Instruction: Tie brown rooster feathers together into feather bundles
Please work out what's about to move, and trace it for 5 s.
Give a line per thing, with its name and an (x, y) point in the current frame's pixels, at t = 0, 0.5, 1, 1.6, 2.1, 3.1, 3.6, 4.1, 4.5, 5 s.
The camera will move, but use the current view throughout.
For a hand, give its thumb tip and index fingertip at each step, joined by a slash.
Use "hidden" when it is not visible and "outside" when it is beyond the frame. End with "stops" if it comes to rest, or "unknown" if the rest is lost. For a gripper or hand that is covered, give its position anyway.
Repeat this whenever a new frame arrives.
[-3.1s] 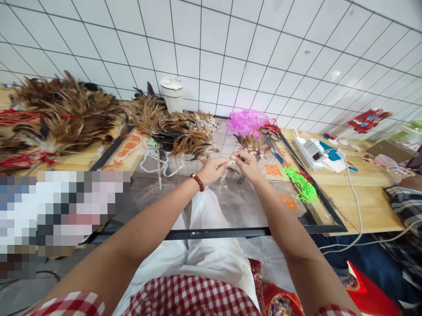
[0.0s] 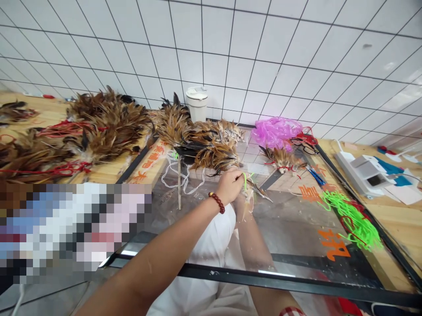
small brown feather bundle: (248, 185) (247, 185) (243, 186) (238, 181) (245, 185) stops
short neon green string: (246, 180) (243, 178) (238, 174) (233, 172) (245, 167) (242, 169) (244, 169) (243, 169) (243, 171) (244, 173)
left hand: (244, 175)/(244, 184) (244, 172)/(245, 180) (248, 168)/(245, 167) (243, 164)/(243, 165) (253, 172)/(250, 177) (242, 173)/(243, 182) (246, 168)/(244, 172) (243, 172)/(243, 173) (245, 168)/(244, 167) (244, 169)/(243, 168)

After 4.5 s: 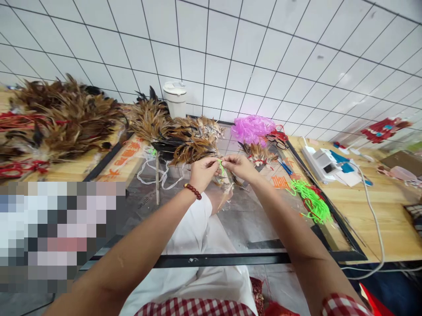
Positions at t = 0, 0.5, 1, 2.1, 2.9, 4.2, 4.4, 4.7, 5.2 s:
small brown feather bundle: (223, 176) (224, 177) (223, 171) (217, 153) (224, 147) (234, 146) (274, 133) (267, 148) (264, 151)
left hand: (223, 162)/(222, 162) (222, 163)/(221, 162) (211, 158)/(209, 160) (213, 156)/(210, 162) (222, 171)/(219, 167) (222, 174)/(218, 173) stops
right hand: (221, 164)/(219, 165) (221, 166)/(224, 167) (226, 164)/(227, 166) (222, 167)/(223, 170) (223, 162)/(227, 167) (229, 161)/(229, 164) (270, 148)/(271, 143) (267, 160)/(268, 155) (264, 165)/(268, 166)

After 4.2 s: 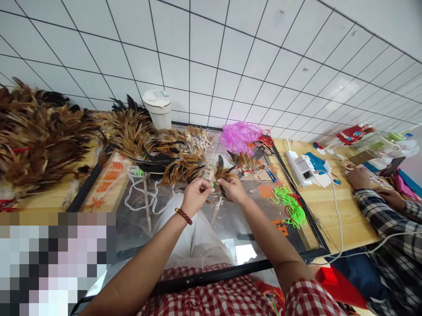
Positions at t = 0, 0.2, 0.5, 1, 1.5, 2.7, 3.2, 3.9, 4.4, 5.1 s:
small brown feather bundle: (224, 174) (261, 154) (255, 163) stops
bunch of loose brown feathers: (218, 204) (218, 204) (218, 204) (218, 204) (218, 204) (217, 199) (216, 198) (217, 196) (209, 196) (218, 197)
left hand: (213, 189)/(209, 189) (212, 189)/(210, 189) (212, 190)/(211, 190) (212, 190)/(211, 190) (212, 187)/(211, 187) (210, 180)/(210, 178) (222, 190)/(223, 199) (219, 189)/(220, 194) (214, 181)/(214, 186) (222, 191)/(222, 198)
right hand: (219, 178)/(219, 179) (257, 162)/(259, 156) (255, 171)/(255, 164) (252, 175)/(256, 174) (233, 203)/(235, 202) (225, 198)/(221, 197) (228, 188)/(224, 189) (226, 189)/(224, 192) (224, 202)/(220, 204) (225, 189)/(224, 188)

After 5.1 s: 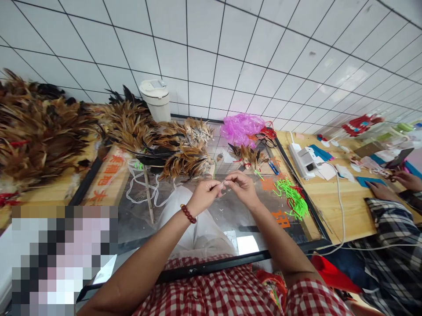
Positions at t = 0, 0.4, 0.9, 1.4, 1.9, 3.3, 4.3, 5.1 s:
bunch of loose brown feathers: (218, 188) (208, 184) (218, 187) (207, 179) (210, 180) (212, 181) (219, 190) (217, 194)
left hand: (223, 184)/(223, 191) (209, 170)/(211, 176) (220, 186)/(222, 193) (208, 170)/(210, 174) (211, 174)/(214, 177) (216, 178)/(217, 185) (222, 186)/(223, 194) (228, 190)/(226, 195)
right hand: (226, 182)/(225, 181) (227, 194)/(224, 194) (226, 187)/(225, 188) (219, 189)/(218, 184) (227, 183)/(224, 184) (223, 208)/(222, 210) (228, 189)/(225, 189) (225, 188)/(222, 186)

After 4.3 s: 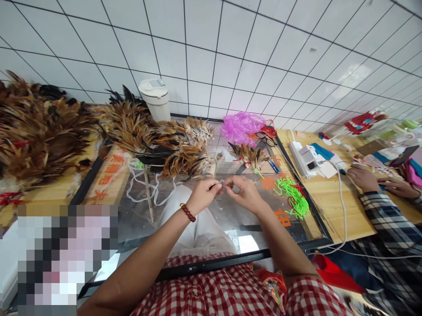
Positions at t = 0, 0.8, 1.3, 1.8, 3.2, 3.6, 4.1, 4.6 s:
bunch of loose brown feathers: (219, 189) (217, 193) (216, 198) (213, 198) (212, 173) (211, 173) (213, 178) (217, 194)
left hand: (222, 185)/(222, 192) (228, 189)/(226, 194) (228, 187)/(225, 196) (225, 188)/(223, 195) (215, 162)/(215, 166) (216, 165)/(217, 168) (220, 174)/(220, 180) (227, 187)/(227, 193)
right hand: (228, 187)/(225, 188) (225, 186)/(221, 185) (225, 184)/(226, 186) (221, 169)/(217, 165) (216, 171)/(215, 172) (216, 164)/(215, 164) (216, 169)/(217, 173) (206, 161)/(204, 159)

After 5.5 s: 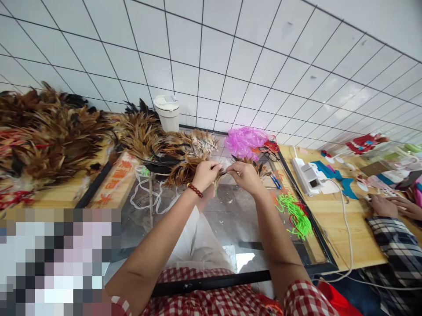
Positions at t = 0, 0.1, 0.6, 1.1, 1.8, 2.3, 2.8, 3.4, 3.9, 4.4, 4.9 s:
bunch of loose brown feathers: (220, 175) (219, 175) (216, 179) (219, 177) (228, 185) (227, 201) (226, 209) (218, 179) (223, 181) stops
left hand: (223, 166)/(223, 170) (221, 168)/(222, 172) (225, 169)/(223, 174) (224, 169)/(223, 174) (235, 177)/(232, 182) (238, 192)/(236, 200) (241, 203)/(238, 210) (222, 175)/(222, 178) (224, 176)/(226, 181) stops
right hand: (229, 172)/(223, 172) (228, 171)/(223, 172) (225, 170)/(223, 164) (227, 166)/(225, 163) (232, 176)/(231, 172) (225, 172)/(220, 173) (229, 174)/(221, 168) (223, 174)/(221, 171) (228, 170)/(229, 174) (224, 171)/(223, 175) (225, 173)/(226, 178)

